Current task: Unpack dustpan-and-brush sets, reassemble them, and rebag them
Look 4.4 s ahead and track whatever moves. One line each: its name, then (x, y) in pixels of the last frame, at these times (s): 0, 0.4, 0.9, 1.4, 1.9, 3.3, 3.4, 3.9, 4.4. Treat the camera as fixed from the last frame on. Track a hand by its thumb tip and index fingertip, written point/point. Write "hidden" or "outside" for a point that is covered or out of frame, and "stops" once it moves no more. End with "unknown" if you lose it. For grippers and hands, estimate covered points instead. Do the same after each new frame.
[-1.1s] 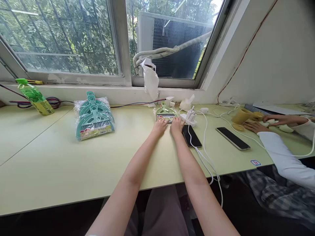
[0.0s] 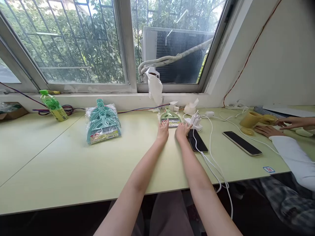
teal dustpan: (104, 128) (104, 128) (104, 128) (104, 128) (104, 128) (104, 128) (104, 128) (104, 128) (111, 128)
teal hand brush: (104, 127) (104, 127) (104, 127) (104, 127) (104, 127) (104, 127) (104, 127) (104, 127) (111, 127)
colorful paper label: (104, 136) (104, 136) (104, 136) (104, 136) (104, 136) (104, 136) (104, 136) (104, 136) (112, 137)
clear plastic bag: (103, 129) (103, 129) (103, 129) (103, 129) (103, 129) (103, 129) (103, 129) (103, 129) (111, 129)
left hand: (166, 129)/(168, 120) (166, 129)/(166, 124) (166, 129)/(165, 124) (172, 128)/(174, 124) (169, 129)/(169, 122) (173, 129)/(175, 128) (169, 131)/(172, 131) (85, 132)/(87, 131) unknown
right hand: (181, 126)/(180, 125) (181, 126)/(179, 123) (177, 127)/(173, 124) (176, 126)/(174, 123) (177, 127)/(174, 122) (176, 125)/(173, 120) (175, 125)/(171, 123) (167, 129)/(164, 130) (165, 130)/(163, 132)

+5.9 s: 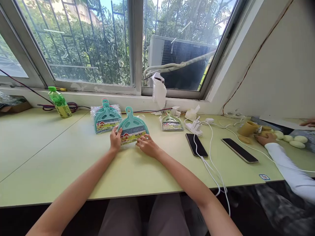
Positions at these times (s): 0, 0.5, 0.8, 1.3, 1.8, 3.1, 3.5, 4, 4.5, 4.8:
teal dustpan: (132, 128) (133, 124) (136, 126) (139, 128) (136, 134) (142, 127) (139, 133) (149, 140) (141, 139) (137, 142)
teal hand brush: (132, 127) (132, 123) (135, 125) (137, 126) (135, 133) (139, 127) (138, 134) (145, 144) (161, 131) (168, 138)
colorful paper label: (133, 138) (137, 130) (142, 132) (144, 134) (143, 137) (151, 127) (164, 131) (171, 145) stops
clear plastic bag: (132, 128) (133, 123) (137, 125) (138, 127) (135, 131) (82, 149) stops
left hand: (123, 128)/(122, 127) (128, 130)/(127, 128) (135, 138)/(134, 131) (123, 125)/(128, 130) (116, 123)/(117, 125) (135, 129)/(134, 126) (131, 129)/(133, 132) (141, 135)/(143, 135) (133, 131)/(138, 130) (130, 132)/(132, 134)
right hand: (139, 144)/(138, 145) (140, 141)/(137, 138) (146, 132)/(146, 131) (146, 132)/(148, 132) (145, 134)/(145, 133) (153, 126)/(152, 127) (165, 129)/(164, 129) (149, 138)/(151, 135) (160, 122)/(157, 125) (164, 130)/(171, 134)

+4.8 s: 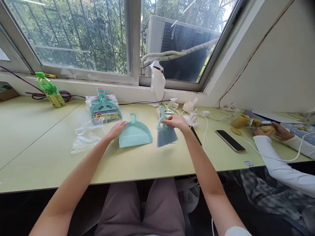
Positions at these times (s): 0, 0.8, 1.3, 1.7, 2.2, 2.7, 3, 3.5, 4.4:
teal dustpan: (135, 133) (123, 139) stops
teal hand brush: (165, 130) (156, 136) stops
black phone with white cable: (196, 136) (196, 136) (190, 136) (188, 137) (187, 149) (187, 149) (188, 151) (188, 153) (184, 158)
left hand: (127, 123)/(130, 126) (120, 129)/(120, 130) (124, 127)/(121, 127) (124, 128)/(122, 127) (125, 128)/(123, 124) (113, 120)/(112, 118) (111, 119)/(113, 118) (114, 120)/(115, 119) (108, 116)/(108, 114)
right hand: (161, 122)/(168, 126) (173, 130)/(173, 129) (187, 138)/(194, 130) (185, 138)/(191, 131) (187, 153)/(193, 146) (182, 147)/(187, 140) (183, 148)/(189, 143) (184, 155)/(191, 149) (184, 165)/(186, 155)

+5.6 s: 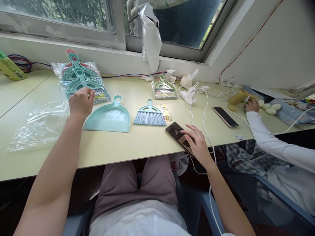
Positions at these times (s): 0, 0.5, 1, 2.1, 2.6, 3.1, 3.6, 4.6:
teal dustpan: (109, 118) (109, 118) (109, 118) (109, 118) (109, 118) (113, 118) (121, 117) (141, 120)
teal hand brush: (150, 114) (150, 114) (150, 114) (150, 114) (150, 114) (145, 114) (151, 111) (135, 124)
black phone with white cable: (181, 138) (182, 138) (182, 139) (184, 140) (186, 115) (190, 114) stops
left hand: (93, 92)/(92, 94) (92, 97)/(96, 94) (92, 97)/(97, 94) (94, 100)/(103, 98) (108, 106)/(107, 106) (107, 106)/(104, 109) (110, 107)/(106, 111) (116, 111)/(127, 105)
right hand: (186, 136)/(181, 131) (190, 138)/(180, 139) (191, 138)/(181, 140) (184, 148)/(201, 128) (185, 121)/(195, 108) (141, 107)/(149, 107) (147, 104)/(148, 104) (132, 115)/(135, 114)

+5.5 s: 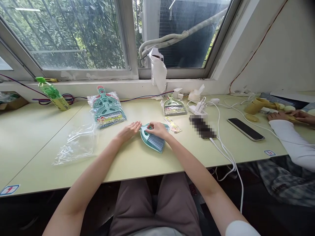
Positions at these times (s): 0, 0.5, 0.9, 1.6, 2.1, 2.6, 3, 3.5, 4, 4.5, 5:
teal dustpan: (155, 136) (154, 135) (150, 133) (150, 133) (151, 134) (151, 132) (146, 130) (150, 129) stops
teal hand brush: (152, 138) (152, 137) (150, 133) (150, 133) (150, 133) (150, 133) (146, 129) (149, 130) stops
colorful paper label: (173, 125) (173, 125) (173, 125) (173, 125) (173, 125) (173, 125) (173, 127) (172, 130) (169, 130) (167, 127) (167, 125)
left hand: (135, 129)/(142, 125) (134, 129)/(142, 125) (130, 125)/(138, 122) (130, 126)/(139, 124) (132, 127)/(140, 125) (131, 126)/(142, 121) (130, 128)/(133, 123) (135, 131)/(143, 125) stops
right hand: (146, 130)/(148, 129) (146, 130)/(148, 130) (185, 110)/(185, 108) (192, 119)/(201, 115) (191, 121)/(203, 116) (180, 122)/(183, 116) (171, 125)/(171, 122) (169, 126)/(170, 119) (166, 127)/(165, 121) (166, 122)/(167, 123) (166, 117)/(161, 117)

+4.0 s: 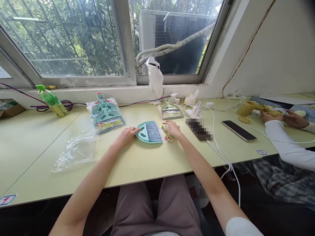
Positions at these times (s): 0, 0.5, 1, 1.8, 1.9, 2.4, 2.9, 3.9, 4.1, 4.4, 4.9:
teal hand brush: (148, 133) (148, 133) (148, 134) (148, 133) (146, 133) (147, 131) (147, 130) (145, 128) stops
colorful paper label: (167, 133) (164, 131) (165, 129) (159, 130) (159, 131) (156, 130) (156, 131) (153, 129) stops
left hand: (134, 135)/(142, 129) (134, 135)/(142, 129) (134, 135)/(141, 129) (144, 142)/(152, 133) (150, 145)/(158, 136) (150, 144)/(158, 136) (152, 143)/(159, 139) (151, 140)/(156, 135) stops
right hand: (165, 130)/(163, 124) (165, 126)/(165, 127) (164, 121)/(159, 121) (158, 125)/(158, 119) (159, 125)/(159, 118) (157, 125)/(154, 119) (158, 126)/(153, 121) (157, 126)/(156, 121) (155, 128)/(152, 127) stops

